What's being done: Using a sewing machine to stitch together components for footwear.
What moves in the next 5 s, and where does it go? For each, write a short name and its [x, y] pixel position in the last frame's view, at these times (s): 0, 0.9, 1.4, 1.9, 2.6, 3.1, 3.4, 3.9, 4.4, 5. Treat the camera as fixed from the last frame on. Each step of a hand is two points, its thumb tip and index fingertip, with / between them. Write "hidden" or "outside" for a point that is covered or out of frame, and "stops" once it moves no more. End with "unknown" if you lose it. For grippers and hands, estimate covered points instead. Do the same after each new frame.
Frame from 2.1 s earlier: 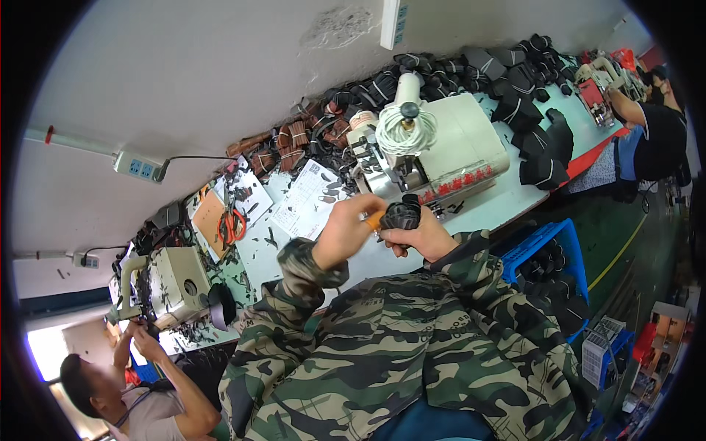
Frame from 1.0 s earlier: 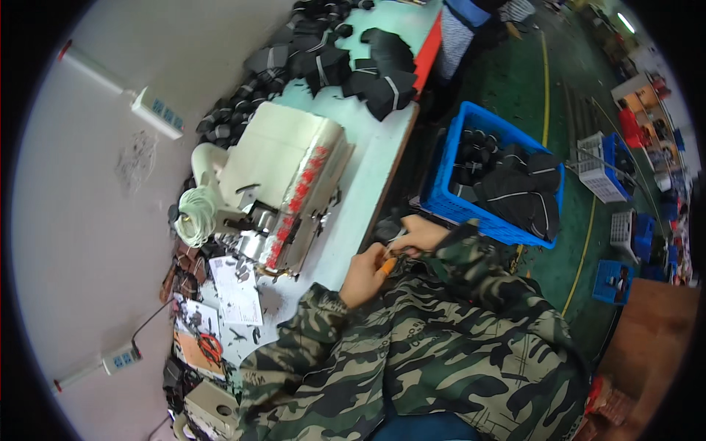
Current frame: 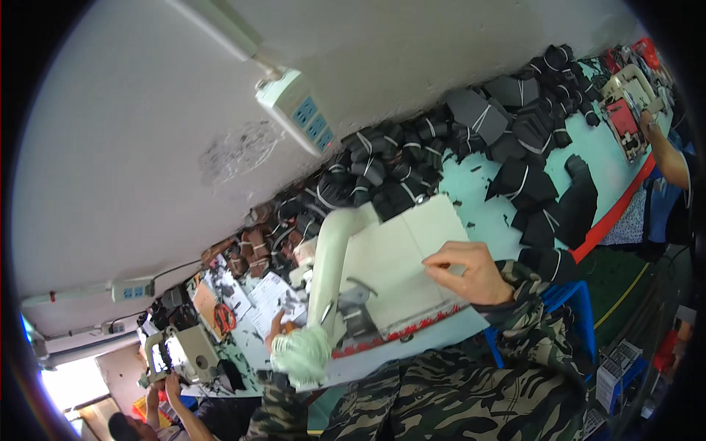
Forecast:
small stack of black leather strips: hidden hidden hidden [287, 282] [378, 358] [454, 279] [445, 261] [335, 363] [315, 356] [314, 345]
banded stack of black leather strips: hidden hidden hidden hidden hidden [326, 167] [328, 157] [276, 316] [265, 321] [265, 321]
left hand: [293, 330]/[280, 314] [353, 358]/[353, 353] [288, 256]/[282, 255] [298, 298]/[286, 292] [344, 199]/[329, 167] [348, 183]/[329, 161] [334, 163]/[324, 155] [270, 312]/[272, 302] [309, 362]/[307, 358] [316, 352]/[312, 351]
right hand: [433, 269]/[429, 261] [389, 199]/[381, 183] [439, 232]/[432, 210] [370, 375]/[366, 357] [372, 369]/[373, 355] [446, 289]/[446, 278] [437, 269]/[443, 263] [334, 369]/[334, 361] [316, 355]/[320, 358] [318, 354]/[316, 341]

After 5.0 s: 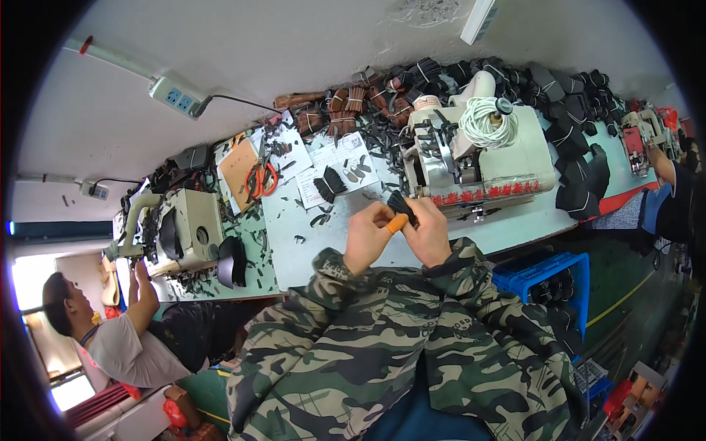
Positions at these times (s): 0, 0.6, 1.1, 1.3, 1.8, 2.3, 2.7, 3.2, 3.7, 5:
small stack of black leather strips: [400, 206] [441, 209] [484, 204] [494, 201] [497, 199] [495, 164] [502, 156] [488, 194] [486, 196] [454, 190]
left hand: [399, 217]/[389, 219] [436, 219]/[431, 218] [484, 210]/[475, 209] [492, 207]/[486, 207] [495, 206]/[490, 207] [485, 174]/[490, 167] [495, 165]/[470, 134] [484, 207]/[476, 192] [474, 192]/[481, 194] [447, 170]/[447, 176]
right hand: [403, 217]/[408, 198] [446, 230]/[442, 209] [491, 217]/[488, 216] [502, 214]/[499, 218] [507, 212]/[505, 215] [498, 174]/[493, 165] [504, 168]/[505, 155] [491, 199]/[487, 180] [484, 198]/[480, 193] [487, 190]/[483, 182]

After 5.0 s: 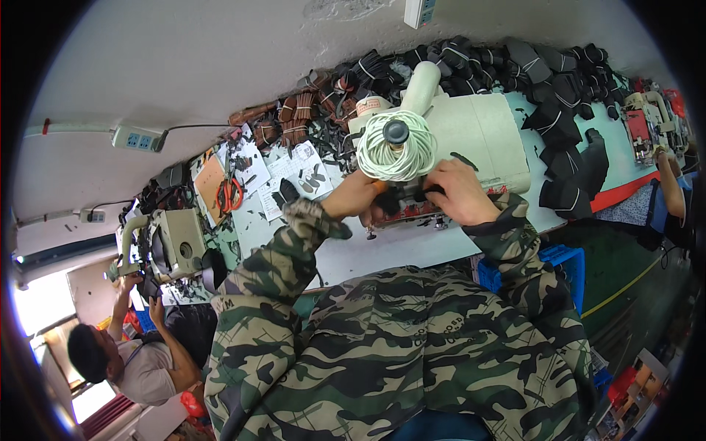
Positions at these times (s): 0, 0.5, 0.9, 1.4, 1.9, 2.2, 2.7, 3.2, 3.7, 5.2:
small stack of black leather strips: [390, 201] [389, 205] [385, 203] [381, 197] [416, 189] [407, 186] [473, 174] [438, 200] [411, 205] [396, 206]
left hand: [380, 181]/[386, 184] [382, 196]/[384, 200] [376, 192]/[377, 202] [371, 188]/[377, 192] [375, 190]/[379, 192] [380, 196]/[382, 200] [461, 192]/[462, 145] [447, 213]/[441, 205] [401, 215]/[396, 203] [384, 192]/[391, 198]
right hand: [431, 197]/[427, 188] [421, 193]/[418, 183] [422, 193]/[418, 178] [427, 194]/[424, 179] [427, 197]/[426, 181] [421, 194]/[420, 178] [472, 184]/[480, 171] [449, 208]/[452, 187] [406, 218]/[408, 197] [418, 193]/[415, 185]

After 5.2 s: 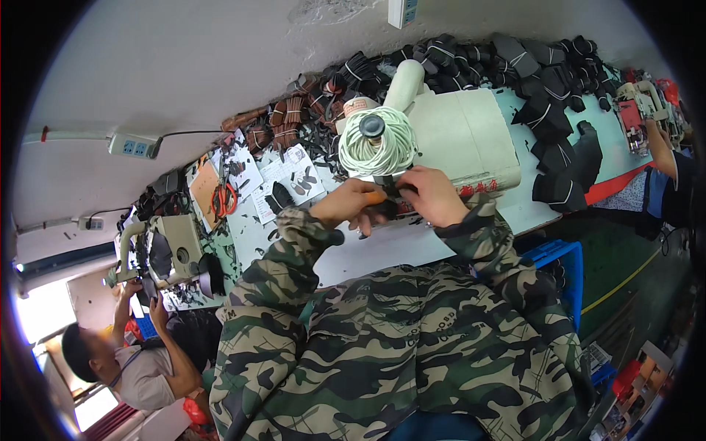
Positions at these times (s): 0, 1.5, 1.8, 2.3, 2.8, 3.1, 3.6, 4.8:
small stack of black leather strips: [385, 206] [373, 203] [390, 197] [405, 189] [402, 191] [463, 140] [436, 156] [436, 156]
oval black leather piece: hidden hidden hidden [382, 260] [382, 260] [385, 257] [386, 227] hidden
left hand: [373, 192]/[380, 198] [362, 189]/[368, 197] [373, 185]/[374, 196] [368, 195]/[369, 198] [368, 189]/[368, 197] [383, 255]/[373, 251] [382, 225]/[383, 222] [362, 203]/[361, 216]
right hand: [406, 192]/[404, 184] [412, 193]/[410, 183] [411, 196]/[406, 186] [414, 196]/[409, 187] [394, 198]/[389, 187] [431, 162]/[436, 138] [392, 226]/[393, 215] [429, 166]/[427, 154]

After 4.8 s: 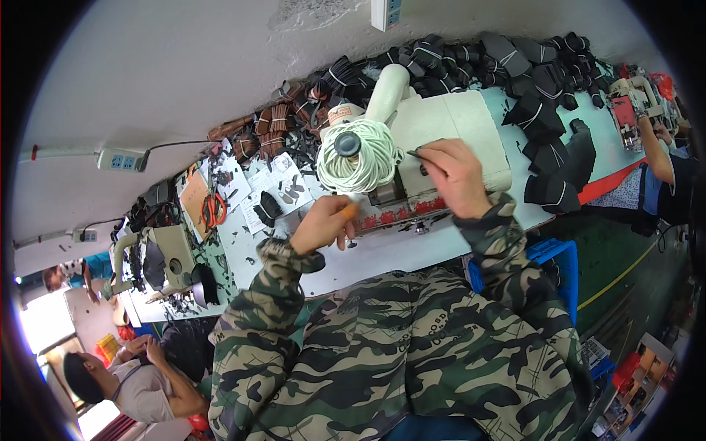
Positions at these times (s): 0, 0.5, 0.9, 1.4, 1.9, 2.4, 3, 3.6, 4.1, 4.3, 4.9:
small stack of black leather strips: [426, 168] [434, 153] [451, 159] [451, 159] [435, 150] [442, 153] stops
banded stack of black leather strips: [267, 208] [267, 208] [267, 208] [267, 208] [267, 208] [267, 208] [286, 221] [296, 183] [290, 202] [288, 201] [284, 197]
left hand: [355, 209]/[354, 223] [315, 184]/[318, 180] [319, 184]/[328, 193] [334, 172]/[344, 179] [315, 180]/[310, 183] [329, 177]/[327, 168] [300, 238]/[290, 225] [311, 264]/[306, 268] [289, 231]/[277, 215] [301, 225]/[286, 208] [300, 223]/[289, 210]
right hand: [423, 171]/[421, 158] [440, 179]/[442, 152] [427, 72]/[423, 66] [401, 88]/[395, 86] [441, 152]/[436, 136] [445, 242]/[447, 231] [287, 221]/[290, 220] [297, 194]/[303, 176] [317, 224]/[314, 196] [317, 226]/[315, 206] [314, 222]/[312, 209]

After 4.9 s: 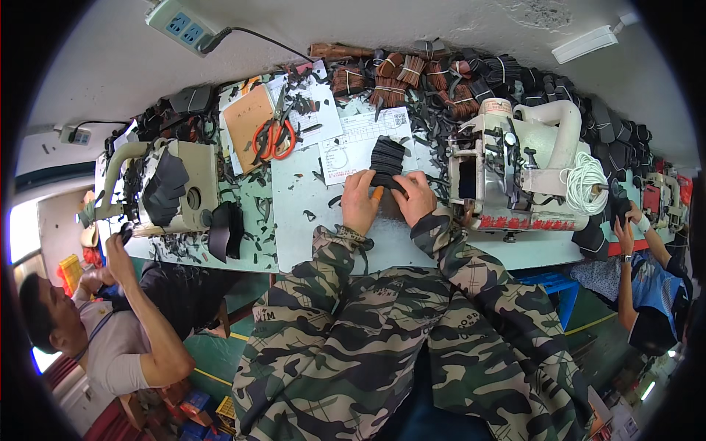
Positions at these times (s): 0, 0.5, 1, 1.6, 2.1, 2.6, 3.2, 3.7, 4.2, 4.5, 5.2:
thin stack of black leather strips: [387, 182] [388, 188] [379, 207] [385, 212] [409, 200] [382, 213] [403, 223] [473, 225] [481, 216] [482, 206] [476, 205]
left hand: [377, 189]/[371, 171] [376, 201]/[367, 196] [379, 213]/[375, 213] [382, 219]/[379, 218] [352, 226]/[348, 224] [369, 237]/[373, 232] [397, 219]/[386, 201] [471, 236]/[469, 216] [481, 202]/[478, 205] [478, 188]/[478, 201] [475, 193]/[472, 201]
right hand: [392, 193]/[395, 179] [387, 196]/[392, 182] [389, 219]/[388, 210] [394, 220]/[391, 213] [411, 212]/[411, 203] [392, 224]/[390, 216] [403, 232]/[405, 220] [478, 231]/[480, 214] [490, 219]/[489, 215] [508, 201]/[512, 190] [507, 209]/[508, 200]

